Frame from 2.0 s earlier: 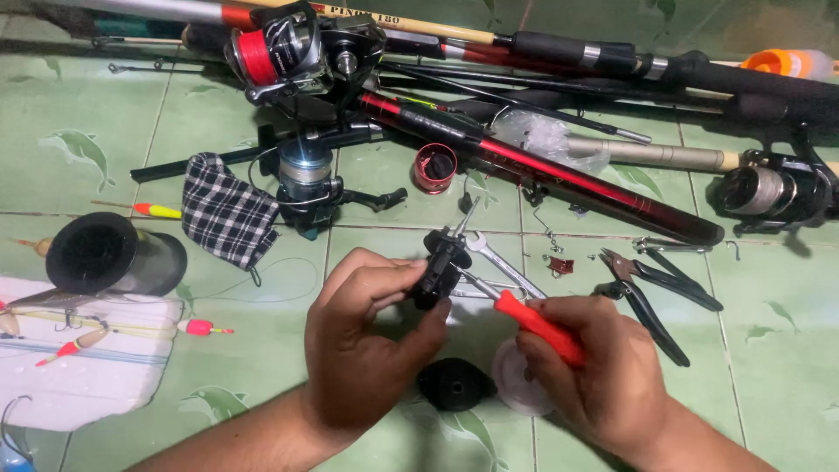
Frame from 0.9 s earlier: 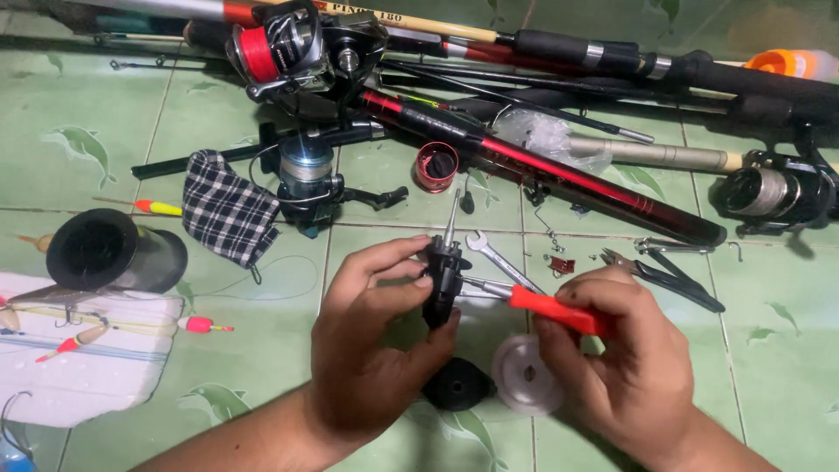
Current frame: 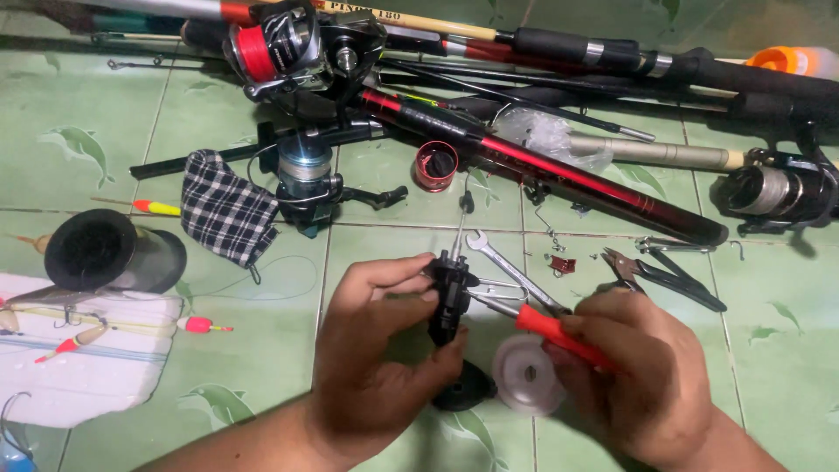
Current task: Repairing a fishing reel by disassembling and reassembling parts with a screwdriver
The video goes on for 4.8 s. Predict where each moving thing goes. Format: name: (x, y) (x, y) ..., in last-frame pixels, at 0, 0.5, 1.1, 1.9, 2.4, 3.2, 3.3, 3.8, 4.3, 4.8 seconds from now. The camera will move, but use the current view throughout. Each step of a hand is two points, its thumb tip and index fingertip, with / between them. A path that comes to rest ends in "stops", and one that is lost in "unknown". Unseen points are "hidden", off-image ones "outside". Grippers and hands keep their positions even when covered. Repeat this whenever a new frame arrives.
black fishing reel body: (448, 295) (427, 293) (425, 295) (429, 305) (431, 317) (445, 315) (447, 316) (451, 312) (469, 300) (429, 252)
red-handled screwdriver: (541, 326) (503, 339) (507, 328) (504, 337) (504, 348) (518, 349) (522, 352) (532, 344) (546, 329) (678, 205)
left hand: (464, 344)/(436, 299) (438, 326)/(405, 296) (446, 320)/(406, 297) (451, 328)/(420, 319) (455, 341)/(426, 330) (459, 347)/(435, 321) (460, 351)/(437, 325) (458, 350)/(450, 321) (478, 338)/(462, 300) (422, 265)/(424, 228)
right hand: (537, 352)/(588, 321) (517, 368)/(515, 347) (529, 332)/(525, 353) (524, 330)/(506, 341) (525, 360)/(507, 361) (519, 362)/(530, 346) (521, 370)/(527, 351) (529, 365)/(518, 349) (539, 333)/(525, 346) (681, 211)/(677, 198)

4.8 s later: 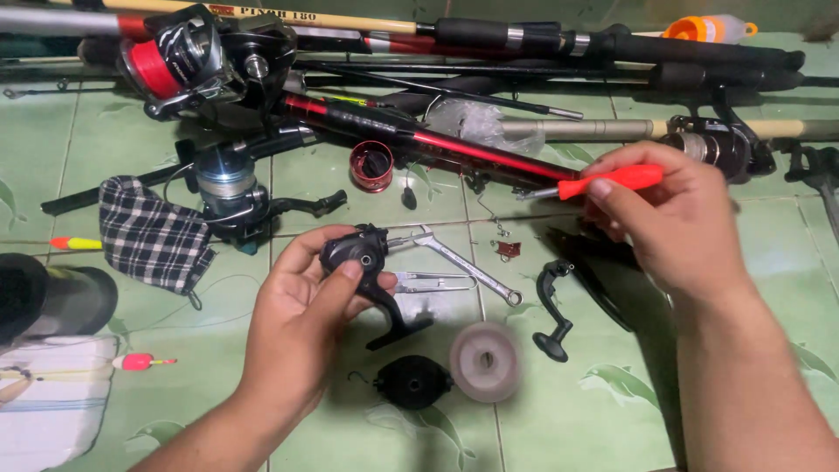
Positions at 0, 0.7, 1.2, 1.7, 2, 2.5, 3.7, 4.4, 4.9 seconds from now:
black fishing reel body: (358, 258) (378, 259) (381, 260) (382, 263) stops
red-handled screwdriver: (596, 184) (591, 187) (583, 195) (592, 213) (585, 214) (604, 196) (540, 220) (473, 288) (471, 287)
left hand: (350, 273)/(352, 234) (377, 293)/(371, 234) (374, 287)/(379, 234) (374, 292)/(380, 236) (377, 293)/(383, 237) (377, 294)/(384, 239) stops
right hand: (599, 189)/(594, 177) (592, 184)/(592, 182) (572, 197)/(577, 194) (583, 218)/(587, 216) (573, 220)/(579, 215) (595, 200)/(606, 198) (546, 232)/(545, 215) (491, 308)/(486, 281) (487, 304)/(484, 281)

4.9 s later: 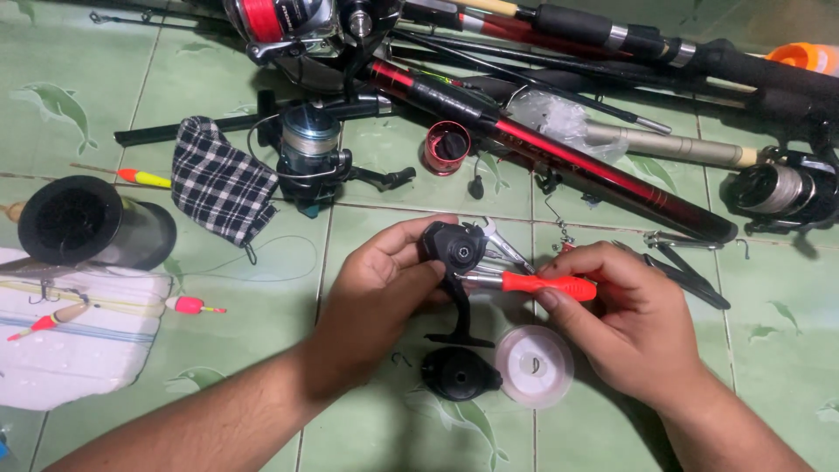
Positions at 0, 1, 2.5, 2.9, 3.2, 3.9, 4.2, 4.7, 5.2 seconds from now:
black fishing reel body: (454, 248) (454, 248) (458, 254) (467, 253) (477, 269) (468, 263) (463, 260) (468, 269) (457, 265)
red-handled screwdriver: (534, 285) (533, 288) (525, 309) (542, 314) (562, 319) (554, 322) (549, 324) (551, 323) (545, 318)
left hand: (437, 273)/(457, 223) (445, 284)/(458, 224) (450, 304)/(457, 228) (462, 302)/(463, 225) (474, 324)/(474, 247) (468, 312)/(457, 239) (463, 310)/(454, 235) (468, 331)/(459, 246) (458, 323)/(445, 238)
right hand: (548, 304)/(549, 280) (544, 307)/(550, 290) (531, 330)/(534, 297) (557, 359)/(560, 315) (583, 330)/(575, 315) (562, 344)/(584, 321) (556, 353)/(576, 317) (564, 338)/(576, 328) (544, 361)/(553, 301)

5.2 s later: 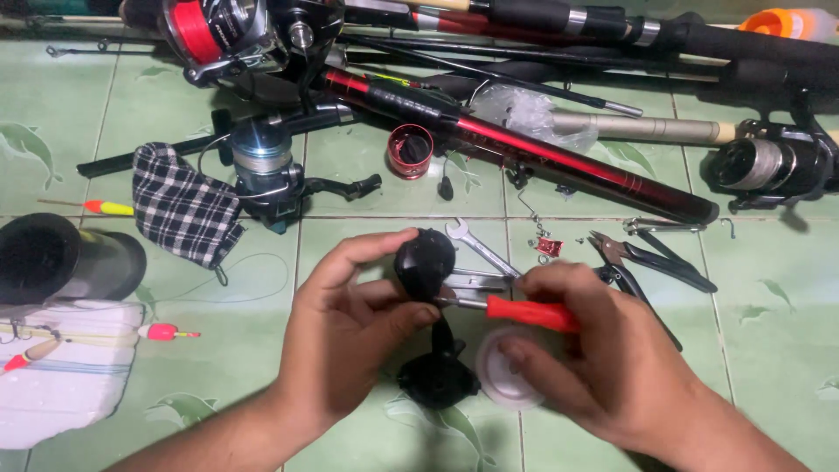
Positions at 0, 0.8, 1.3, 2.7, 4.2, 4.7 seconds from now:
black fishing reel body: (425, 265) (430, 276) (421, 278) (424, 282) (452, 301) (451, 309)
red-handled screwdriver: (518, 312) (522, 324) (520, 344) (573, 282) hidden (512, 317)
left hand: (430, 324)/(410, 239) (434, 335)/(418, 257) (425, 341)/(407, 273) (425, 329)/(403, 239) (445, 342)/(463, 281) (445, 347)/(460, 286)
right hand: (520, 356)/(525, 294) (538, 335)/(532, 342) (531, 368)/(523, 342) (582, 292)/(556, 273) (504, 315)/(507, 297) (510, 338)/(513, 304)

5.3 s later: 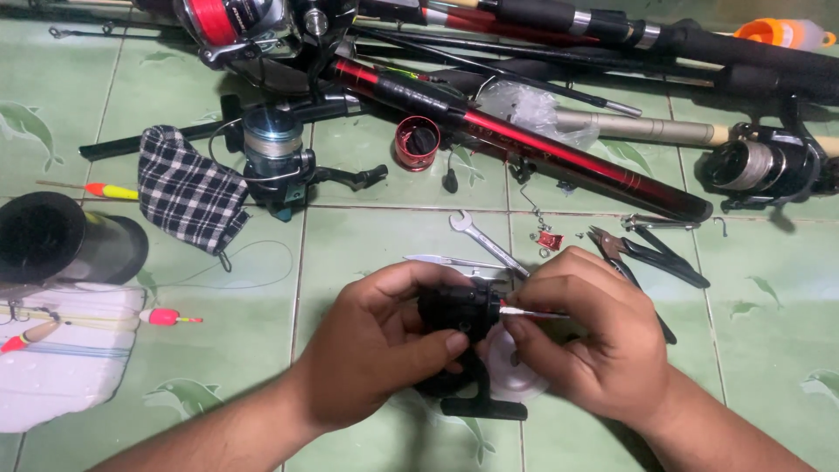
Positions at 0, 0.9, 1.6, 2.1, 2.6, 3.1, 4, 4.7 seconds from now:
right hand: (515, 327)/(516, 306) (523, 329)/(526, 314) (519, 335)/(533, 302) (524, 339)/(530, 302) (524, 332)/(529, 314) (522, 333)/(529, 326) (526, 343)/(538, 302) (535, 318)/(531, 320)

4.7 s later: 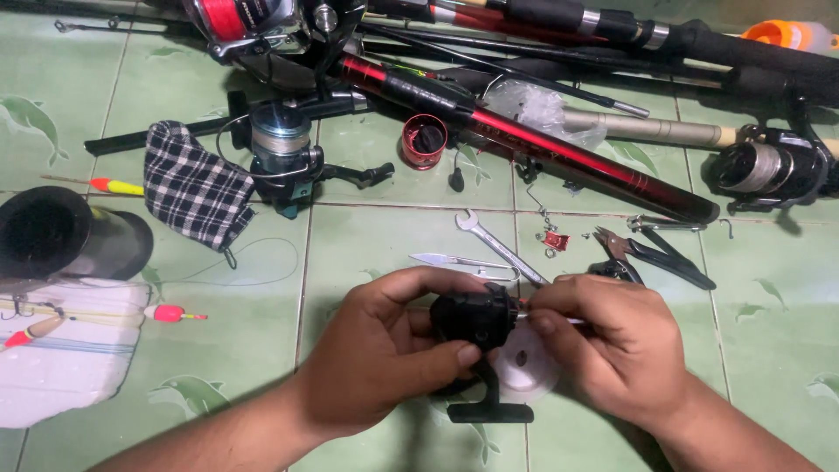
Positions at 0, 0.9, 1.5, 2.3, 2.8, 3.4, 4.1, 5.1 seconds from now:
black fishing reel body: (472, 319) (444, 273) (436, 270) (441, 283) (434, 284) (445, 291) (436, 290) (443, 294)
left hand: (461, 363)/(479, 293) (426, 302)/(444, 250) (428, 302)/(430, 240) (441, 316)/(450, 259) (430, 318)/(456, 261) (441, 329)/(469, 277) (430, 325)/(456, 272) (443, 326)/(458, 260)
right hand: (539, 318)/(535, 320) outside/(722, 202) (797, 157)/(753, 173) (631, 214)/(613, 203) (630, 212)/(605, 193) (509, 264)/(550, 167) (556, 300)/(566, 229) (593, 254)/(584, 233)

